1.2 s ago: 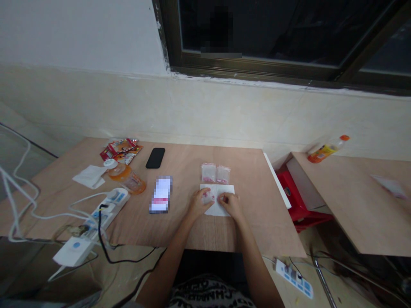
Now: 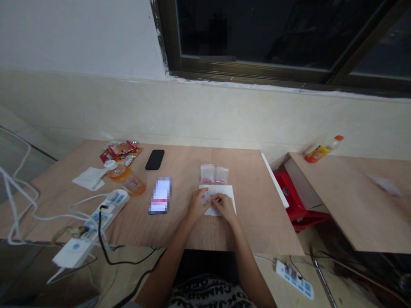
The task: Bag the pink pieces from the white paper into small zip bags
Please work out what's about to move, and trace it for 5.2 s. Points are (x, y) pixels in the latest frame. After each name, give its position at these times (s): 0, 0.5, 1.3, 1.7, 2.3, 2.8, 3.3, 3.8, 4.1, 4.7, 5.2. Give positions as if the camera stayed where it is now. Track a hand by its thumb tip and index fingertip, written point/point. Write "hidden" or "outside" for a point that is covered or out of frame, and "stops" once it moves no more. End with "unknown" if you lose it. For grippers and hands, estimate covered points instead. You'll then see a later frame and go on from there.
small clear zip bag with pink pieces: (207, 198) (208, 203) (210, 204) (211, 203) (212, 198) (209, 173) stops
left hand: (210, 201)/(208, 190) (205, 198)/(201, 189) (211, 201)/(207, 194) (210, 200)/(205, 192) (205, 195)/(200, 187) (207, 177)/(202, 168) (208, 165)/(205, 160) (198, 178)/(197, 179) (199, 181)/(198, 184) stops
right hand: (213, 200)/(211, 201) (217, 199)/(216, 201) (214, 200)/(214, 199) (217, 200)/(216, 198) (223, 197)/(226, 189) (235, 192)/(233, 193) stops

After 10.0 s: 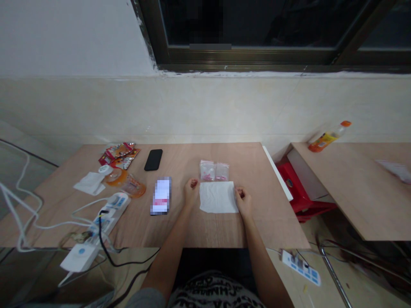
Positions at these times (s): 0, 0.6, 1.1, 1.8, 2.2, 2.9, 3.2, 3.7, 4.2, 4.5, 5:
small clear zip bag with pink pieces: (207, 171) (207, 171) (207, 171) (207, 171) (207, 171) (207, 171) (207, 171) (207, 171) (208, 169) (211, 169) (213, 190)
left hand: (199, 183)/(199, 183) (199, 183)/(199, 183) (199, 183)/(199, 183) (199, 183)/(199, 183) (199, 183)/(199, 183) (202, 182)/(202, 180) (209, 180)/(210, 176) (213, 179)/(213, 177) (210, 173)/(212, 174) (205, 168)/(206, 169) (206, 181)/(206, 182)
right hand: (236, 189)/(235, 191) (236, 190)/(235, 191) (236, 190)/(235, 191) (236, 189)/(235, 191) (236, 189)/(235, 191) (236, 189)/(235, 191) (236, 189)/(234, 191) (236, 189)/(234, 190) (236, 189)/(234, 191) (236, 189)/(234, 191) (224, 194)/(220, 196)

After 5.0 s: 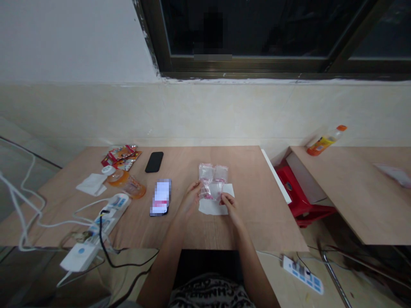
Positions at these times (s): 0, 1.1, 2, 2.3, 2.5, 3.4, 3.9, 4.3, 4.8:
small clear zip bag with pink pieces: (211, 191) (211, 200) (213, 200) (213, 200) (213, 200) (213, 196) (213, 198) stops
left hand: (204, 182)/(204, 183) (216, 199)/(216, 198) (214, 198)/(216, 201) (212, 199)/(214, 202) (213, 201)/(215, 204) (211, 198)/(205, 190) (209, 195)/(207, 189) (202, 191)/(203, 187) (209, 198)/(204, 189)
right hand: (222, 195)/(218, 198) (216, 200)/(217, 205) (217, 198)/(218, 204) (215, 200)/(214, 200) (219, 199)/(217, 202) (225, 195)/(223, 198) (221, 193)/(219, 199) stops

